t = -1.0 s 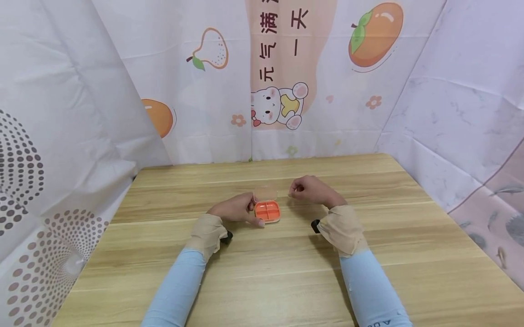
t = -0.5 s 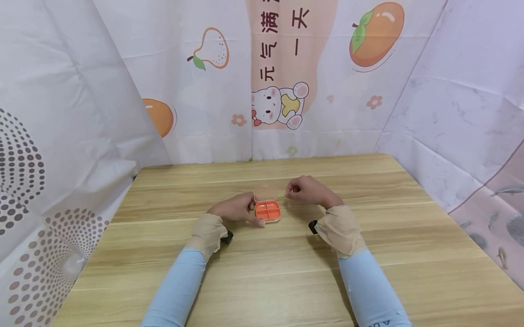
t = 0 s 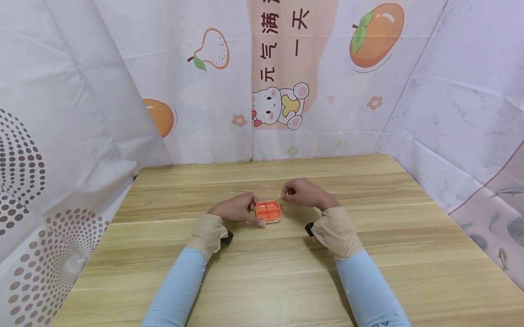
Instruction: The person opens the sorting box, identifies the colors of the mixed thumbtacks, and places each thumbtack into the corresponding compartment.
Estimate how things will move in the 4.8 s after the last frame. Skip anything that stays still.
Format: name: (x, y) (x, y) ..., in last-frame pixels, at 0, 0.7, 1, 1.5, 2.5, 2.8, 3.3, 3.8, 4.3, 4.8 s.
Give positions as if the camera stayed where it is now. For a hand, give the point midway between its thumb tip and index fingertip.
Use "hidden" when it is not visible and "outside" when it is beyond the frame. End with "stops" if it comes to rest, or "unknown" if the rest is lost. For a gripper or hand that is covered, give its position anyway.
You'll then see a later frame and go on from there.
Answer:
pale thumbtack: (282, 198) (276, 201) (273, 202) (269, 203) (263, 206) stops
right hand: (287, 200) (282, 202) (278, 204) (275, 204) (267, 207) (267, 208) (266, 209) (267, 207) (270, 205) (276, 203)

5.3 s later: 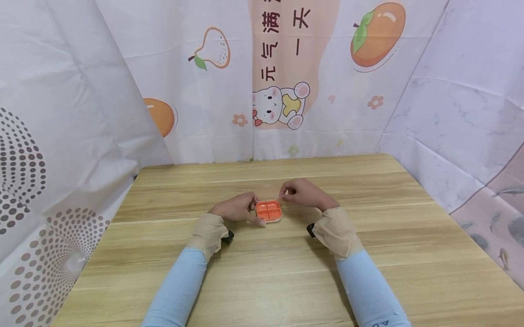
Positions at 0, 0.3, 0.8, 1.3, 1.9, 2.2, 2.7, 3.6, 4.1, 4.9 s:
green thumbtack: (312, 191) (312, 191) (312, 191) (312, 191) (312, 191) (312, 191) (312, 191) (312, 191) (312, 190) (330, 170)
right hand: (285, 199) (290, 197) (297, 195) (306, 191) (315, 190) (319, 188) (323, 189) (317, 191) (318, 187) (338, 170)

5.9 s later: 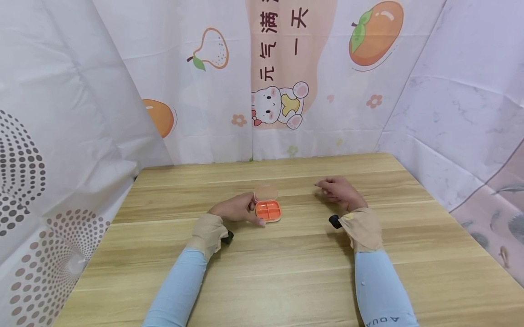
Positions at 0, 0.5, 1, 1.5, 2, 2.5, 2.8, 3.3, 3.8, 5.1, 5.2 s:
green thumbtack: (315, 185) (312, 188) (307, 190) (304, 192) (298, 194) (295, 195) (294, 196) (290, 198) (287, 199) (276, 202) (276, 202)
right hand: (322, 186) (318, 187) (314, 189) (310, 191) (305, 193) (301, 195) (300, 196) (296, 198) (292, 199) (282, 201) (281, 202)

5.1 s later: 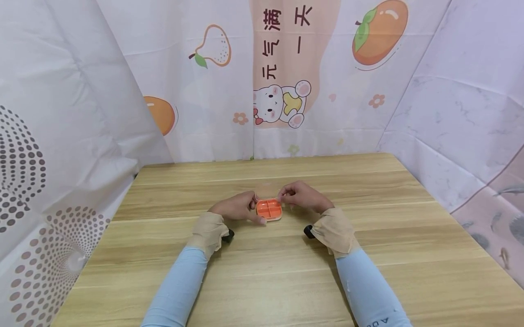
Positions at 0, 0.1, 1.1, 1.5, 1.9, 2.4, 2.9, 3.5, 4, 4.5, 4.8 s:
right hand: (283, 200) (282, 201) (279, 204) (282, 201) (299, 195) (317, 191) (323, 191) (322, 193) (325, 191) stops

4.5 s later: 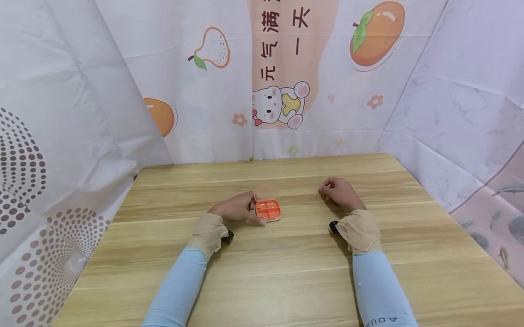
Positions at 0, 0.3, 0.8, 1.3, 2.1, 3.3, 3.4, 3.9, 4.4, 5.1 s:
pink-red thumbtack: (319, 191) (318, 192) (323, 172) (317, 172) (311, 187) (306, 190) (304, 190) (299, 190) (294, 193) (289, 195)
right hand: (326, 190) (326, 193) (331, 174) (327, 173) (318, 186) (313, 188) (310, 189) (305, 190) (301, 193) (294, 196)

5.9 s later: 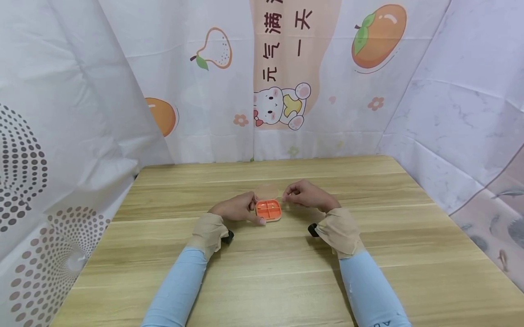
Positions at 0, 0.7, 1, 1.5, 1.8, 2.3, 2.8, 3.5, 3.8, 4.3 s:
pink-red thumbtack: (283, 200) (277, 204) (276, 207) (274, 210) (274, 212) (273, 213) (273, 214) hidden hidden hidden
right hand: (289, 200) (281, 206) (281, 207) (278, 211) (279, 213) (279, 215) (278, 215) (287, 207) (294, 199) (287, 188)

